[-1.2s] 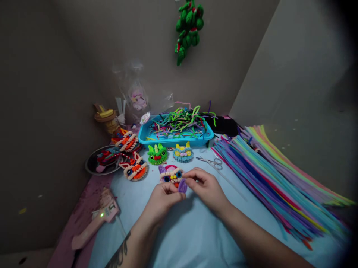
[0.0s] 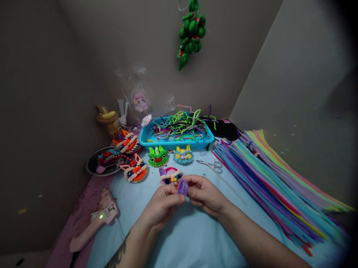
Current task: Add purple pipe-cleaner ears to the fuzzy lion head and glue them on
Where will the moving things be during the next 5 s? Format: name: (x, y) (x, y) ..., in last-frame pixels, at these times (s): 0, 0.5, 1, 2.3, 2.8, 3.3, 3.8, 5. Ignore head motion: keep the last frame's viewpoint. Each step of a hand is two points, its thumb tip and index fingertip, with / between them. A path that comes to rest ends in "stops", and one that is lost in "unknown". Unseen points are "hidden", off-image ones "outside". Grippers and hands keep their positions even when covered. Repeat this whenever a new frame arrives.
purple pipe-cleaner ear: (183, 188) (187, 190) (185, 191) (184, 191) (188, 186) (188, 185) (190, 179) (187, 180)
pink hot glue gun: (101, 217) (101, 217) (101, 217) (101, 217) (101, 219) (98, 217) (147, 219) (183, 224)
left hand: (187, 197)/(176, 201) (190, 201)/(181, 203) (188, 199)/(180, 202) (185, 198)/(179, 195) (97, 222)/(90, 215) (91, 225)/(89, 211) (139, 230)/(137, 206) (171, 232)/(171, 213)
right hand: (185, 190)/(179, 186) (189, 198)/(182, 192) (187, 184)/(187, 186) (191, 184)/(192, 193) (194, 181)/(195, 189) (195, 179)/(196, 187) (194, 174)/(197, 182) (191, 176)/(195, 184)

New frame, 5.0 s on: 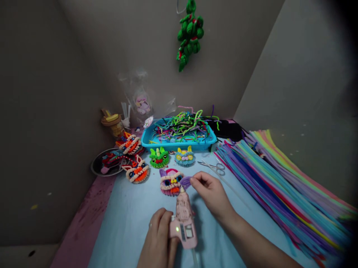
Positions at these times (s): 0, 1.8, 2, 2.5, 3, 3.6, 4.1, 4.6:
pink hot glue gun: (182, 226) hidden (92, 212) stops

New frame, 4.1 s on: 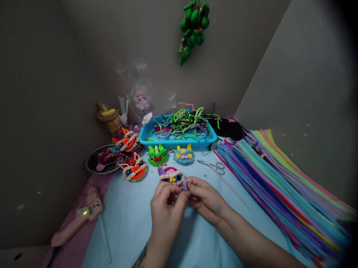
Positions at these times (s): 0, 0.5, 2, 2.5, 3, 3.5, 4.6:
left hand: (185, 190)/(183, 197) (183, 188)/(182, 195) (182, 186)/(181, 192) (181, 187)/(181, 192) (182, 187)/(181, 193) (182, 187)/(181, 193) (176, 195)/(181, 192)

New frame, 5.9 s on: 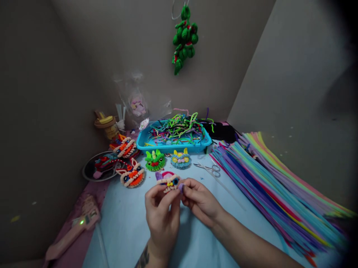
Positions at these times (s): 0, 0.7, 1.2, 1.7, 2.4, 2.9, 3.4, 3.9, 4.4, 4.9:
purple pipe-cleaner ear: (181, 188) (181, 188) (181, 188) (181, 187) (181, 188) (181, 187) (187, 177) (177, 168) (176, 170) (175, 173)
left hand: (174, 195)/(178, 190) (174, 194)/(179, 188) (174, 194)/(179, 189) (174, 194)/(178, 188) (175, 194)/(178, 188) (178, 195)/(178, 188) (156, 193)/(154, 189) (171, 188)/(165, 171) (175, 191)/(169, 169) (173, 189)/(173, 179)
right hand: (183, 187)/(184, 191) (183, 187)/(185, 192) (183, 187)/(185, 192) (183, 186)/(185, 191) (183, 186)/(185, 191) (183, 186)/(186, 191) (189, 178)/(191, 181) (178, 165)/(178, 168) (176, 165)/(176, 168) (175, 169)/(175, 172)

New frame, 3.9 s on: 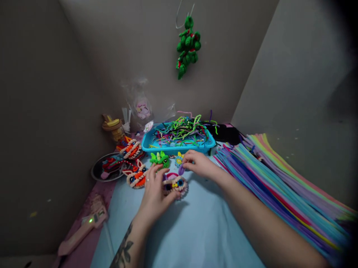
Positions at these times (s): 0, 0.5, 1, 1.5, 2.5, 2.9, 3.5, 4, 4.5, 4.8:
purple pipe-cleaner ear: (181, 170) (180, 171) (179, 174) (180, 176) (179, 175) (179, 177) stops
left hand: (176, 189)/(170, 172) (180, 192)/(174, 170) (177, 190)/(178, 180) (179, 190)/(178, 181) (182, 189)/(181, 181) (183, 190)/(183, 184) (183, 190)/(182, 186) stops
right hand: (183, 166)/(183, 169) (181, 167)/(180, 169) (179, 170)/(180, 173) (179, 173)/(179, 176) (180, 174)/(178, 175) (180, 177)/(180, 178) stops

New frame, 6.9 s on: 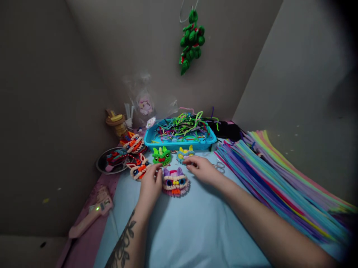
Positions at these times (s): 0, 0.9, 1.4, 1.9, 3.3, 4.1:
orange fuzzy lion head: (135, 144) (135, 144) (135, 144) (135, 144) (132, 146) (164, 147)
left hand: (160, 171)/(163, 166) (163, 173)/(166, 177) (162, 172)/(164, 170) (156, 174)/(161, 166) (132, 153)/(125, 148) (161, 130)/(159, 124)
right hand: (188, 166)/(181, 164) (177, 187)/(168, 181) (181, 181)/(174, 171) (183, 167)/(178, 163) (190, 168)/(185, 170) (191, 161)/(186, 154)

